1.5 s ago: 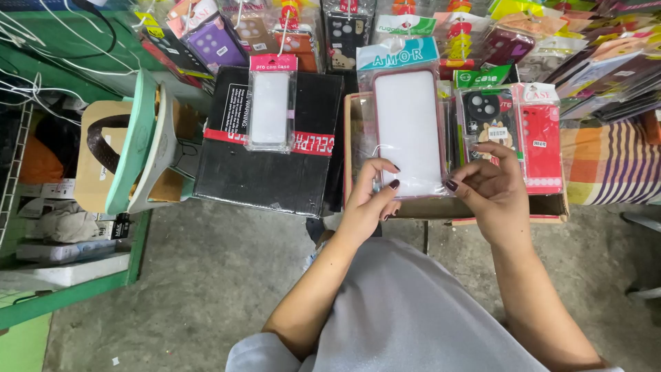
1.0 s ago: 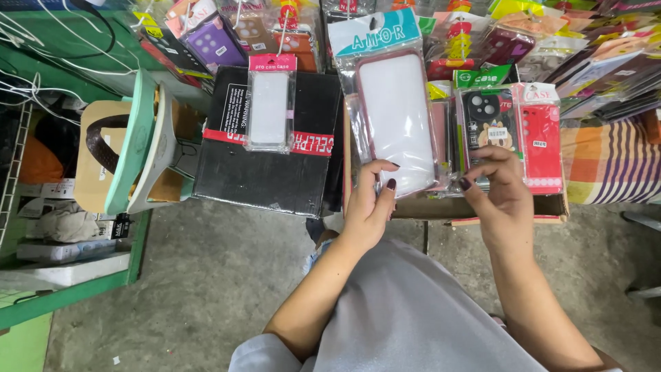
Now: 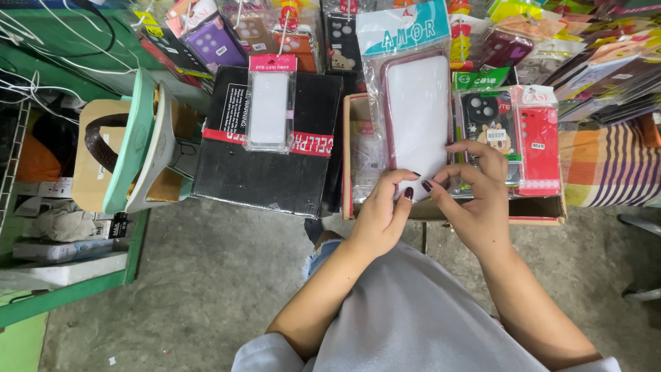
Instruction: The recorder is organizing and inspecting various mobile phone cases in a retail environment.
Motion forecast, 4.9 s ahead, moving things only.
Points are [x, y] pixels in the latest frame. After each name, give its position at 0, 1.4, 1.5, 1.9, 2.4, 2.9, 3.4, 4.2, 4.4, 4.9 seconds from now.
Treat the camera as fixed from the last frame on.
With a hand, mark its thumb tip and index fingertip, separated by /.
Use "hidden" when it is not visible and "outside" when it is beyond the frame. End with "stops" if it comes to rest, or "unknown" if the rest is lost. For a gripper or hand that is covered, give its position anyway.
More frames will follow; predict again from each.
maroon bunny phone case in teal AMOR packet: [413, 109] [438, 125] [433, 129] [421, 142] [429, 140] [415, 127] stops
clear phone case: [270, 109] [270, 109] [270, 109] [270, 109] [270, 109] [270, 109] [261, 117] [301, 151] [334, 162] [356, 163]
clear plastic sleeve with pink header: [271, 99] [271, 99] [271, 99] [271, 99] [271, 99] [271, 99] [262, 108] [302, 138] [288, 135] [336, 184]
white foam insert: [270, 109] [270, 109] [270, 109] [270, 109] [270, 109] [270, 109] [261, 117] [301, 151] [334, 162] [356, 163]
left hand: [407, 195]/[410, 175] [434, 222]/[428, 161] [429, 207]/[422, 154] [398, 185]/[394, 167] [406, 180]/[405, 151] [308, 160]/[298, 143] [266, 168]/[258, 154] [300, 190]/[306, 182] [284, 173]/[287, 168] [349, 185]/[354, 181]
right hand: [433, 190]/[439, 181] [445, 183]/[442, 158] [451, 183]/[448, 158] [442, 189]/[461, 152] [416, 214]/[425, 179] [374, 201]/[376, 172] [292, 173]/[294, 142] [329, 187]/[328, 172] [359, 196]/[354, 178] [385, 212]/[392, 166]

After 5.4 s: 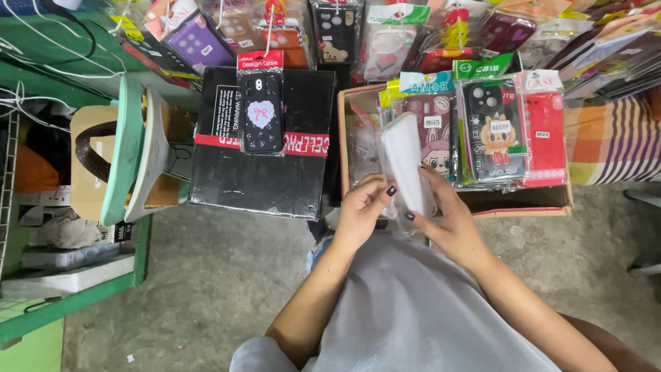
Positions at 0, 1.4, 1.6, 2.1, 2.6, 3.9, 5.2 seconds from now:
clear phone case: [406, 170] [434, 180] [439, 200] [444, 178] [433, 190] [417, 188] [417, 188]
white foam insert: [408, 167] [445, 172] [436, 176] [408, 175] [417, 188] [421, 192] [417, 188]
left hand: [392, 191]/[395, 188] [398, 181]/[413, 176] [385, 172]/[415, 172] [401, 182]/[399, 158] [389, 173]/[402, 166] [397, 184]/[415, 177] [401, 189]/[410, 183]
right hand: [413, 219]/[422, 170] [463, 195]/[467, 183] [456, 194]/[455, 183] [475, 185]/[479, 177] [469, 188]/[475, 173] [453, 188]/[446, 180] [431, 194]/[440, 175]

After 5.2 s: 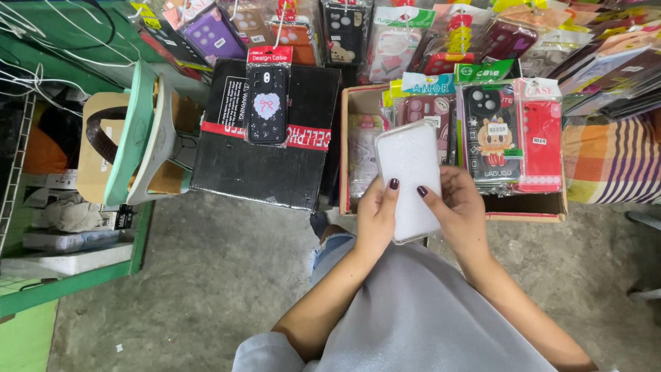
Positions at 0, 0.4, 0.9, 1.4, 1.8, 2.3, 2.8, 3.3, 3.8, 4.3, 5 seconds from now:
clear phone case: [410, 182] [446, 174] [465, 148] [467, 140] [497, 127] [453, 217] [441, 236] [448, 213] [440, 194] [417, 205] [390, 176]
clear plastic sleeve with pink header: hidden [390, 182] [415, 153] [411, 150] [423, 153] [394, 113] [402, 131] [383, 145] [395, 152] [375, 120] [347, 120]
white foam insert: [410, 182] [446, 174] [465, 148] [467, 140] [497, 127] [453, 217] [441, 236] [448, 213] [440, 194] [417, 205] [390, 176]
left hand: [395, 183]/[404, 179] [386, 189]/[382, 165] [399, 203]/[396, 184] [408, 207]/[389, 210] [404, 215]/[412, 196] [392, 190]/[393, 182] [392, 187]/[388, 182] [397, 197]/[397, 188] [427, 214]/[432, 179] [381, 168]/[382, 142] [358, 153]/[366, 135]
right hand: [423, 190]/[433, 172] [462, 173]/[441, 167] [485, 154]/[476, 134] [489, 147]/[482, 128] [515, 141]/[505, 123] [472, 212]/[465, 159] [455, 228]/[447, 177] [463, 205]/[454, 175] [461, 190]/[462, 174] [434, 202]/[447, 164] [414, 237]/[425, 187]

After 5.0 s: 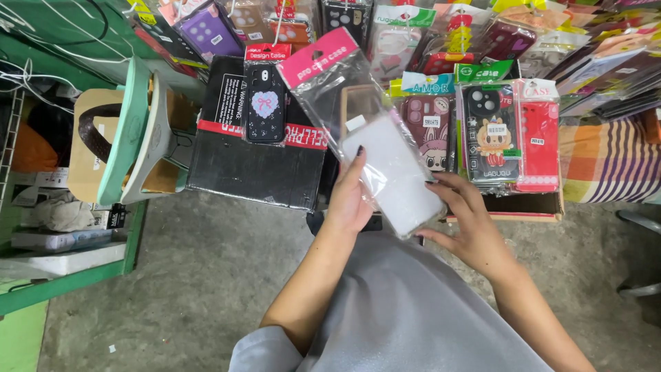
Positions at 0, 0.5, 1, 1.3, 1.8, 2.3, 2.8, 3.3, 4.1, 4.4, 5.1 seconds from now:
clear phone case: [393, 176] [391, 138] [395, 130] [398, 134] [397, 137] [399, 128] [415, 133] [416, 141] [408, 124] [399, 125] [399, 135]
clear plastic sleeve with pink header: [351, 119] [380, 122] [387, 117] [390, 124] [390, 126] [393, 121] [406, 115] [411, 127] [398, 106] [387, 106] [389, 117]
white foam insert: [393, 176] [391, 138] [395, 130] [398, 134] [397, 137] [399, 128] [415, 133] [416, 141] [408, 124] [399, 125] [399, 135]
left hand: [362, 152]/[370, 134] [403, 180]/[411, 161] [407, 197]/[412, 172] [406, 200]/[413, 175] [395, 204]/[403, 160] [396, 201]/[401, 155] [411, 208]/[419, 161] [412, 210]/[420, 167] [406, 212]/[413, 159] [402, 215]/[407, 158] [399, 220]/[409, 161]
right hand: [417, 238]/[429, 187] [431, 203]/[447, 177] [431, 203]/[430, 183] [442, 197]/[440, 186] [442, 204]/[447, 191] [467, 201]/[465, 191] [432, 199]/[432, 181] [429, 195]/[428, 185] [449, 193]/[459, 171] [446, 192]/[459, 173] [442, 202]/[446, 180]

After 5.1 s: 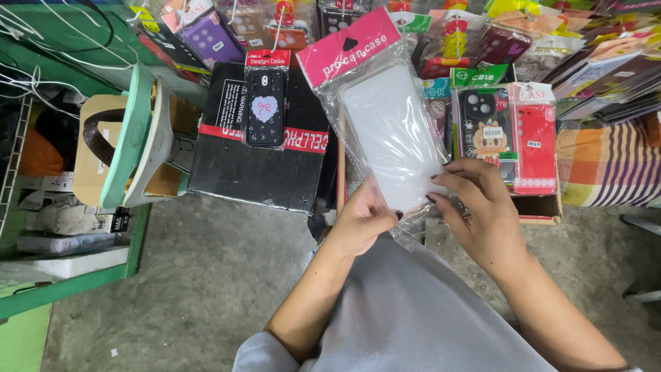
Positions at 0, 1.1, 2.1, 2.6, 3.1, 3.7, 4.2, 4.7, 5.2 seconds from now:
clear phone case: [393, 136] [398, 136] [406, 150] [396, 163] [370, 154] [409, 166] [410, 141] [407, 128] [418, 133]
clear plastic sleeve with pink header: [382, 119] [388, 122] [401, 137] [389, 151] [365, 146] [403, 164] [406, 127] [402, 108] [415, 116]
white foam insert: [393, 136] [398, 136] [406, 150] [396, 163] [370, 154] [409, 166] [410, 141] [407, 128] [418, 133]
left hand: [394, 220]/[403, 162] [397, 218]/[403, 171] [400, 225]/[411, 178] [402, 187]/[408, 173] [375, 181]/[377, 156] [394, 230]/[413, 182] [399, 197]/[404, 201] [395, 195]/[385, 149] [399, 201]/[396, 152]
right hand: [435, 201]/[439, 180] [441, 203]/[426, 182] [436, 207]/[436, 196] [429, 213]/[428, 205] [458, 230]/[507, 177] [454, 208]/[492, 158] [456, 200]/[503, 146] [469, 191]/[500, 151] [451, 212]/[448, 198]

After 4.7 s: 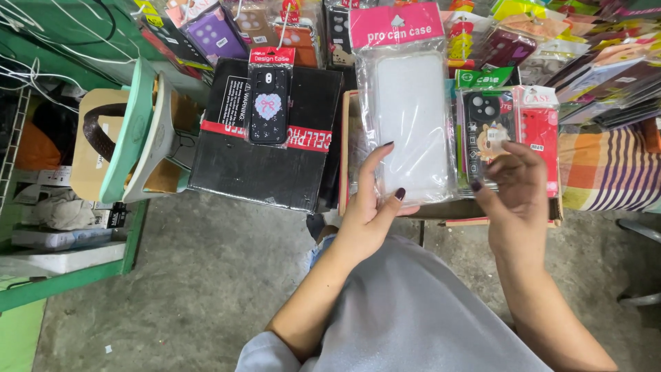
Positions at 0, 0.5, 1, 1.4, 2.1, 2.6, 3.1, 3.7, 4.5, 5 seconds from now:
clear phone case: [412, 126] [423, 131] [429, 131] [425, 131] [419, 134] [421, 131] [406, 131] [430, 145] [431, 142] [428, 135]
clear plastic sleeve with pink header: [407, 105] [420, 113] [428, 114] [423, 110] [415, 116] [418, 115] [403, 114] [434, 129] [433, 130] [429, 125]
white foam insert: [412, 126] [423, 131] [429, 131] [425, 131] [419, 134] [421, 131] [406, 131] [430, 145] [431, 142] [428, 135]
left hand: [399, 193]/[389, 147] [402, 199]/[400, 150] [406, 201]/[404, 154] [405, 199]/[405, 153] [400, 192]/[394, 154] [403, 191]/[397, 153] [390, 187]/[377, 140] [397, 175]/[379, 136] [402, 180]/[407, 148] [296, 151]/[285, 134]
right hand: [472, 190]/[505, 150] [454, 211]/[452, 196] [436, 203]/[433, 189] [425, 197]/[426, 187] [424, 199]/[440, 179] [426, 196]/[448, 182] [465, 174]/[481, 143] [445, 166]/[442, 146] [427, 193]/[427, 165] [402, 184]/[409, 153]

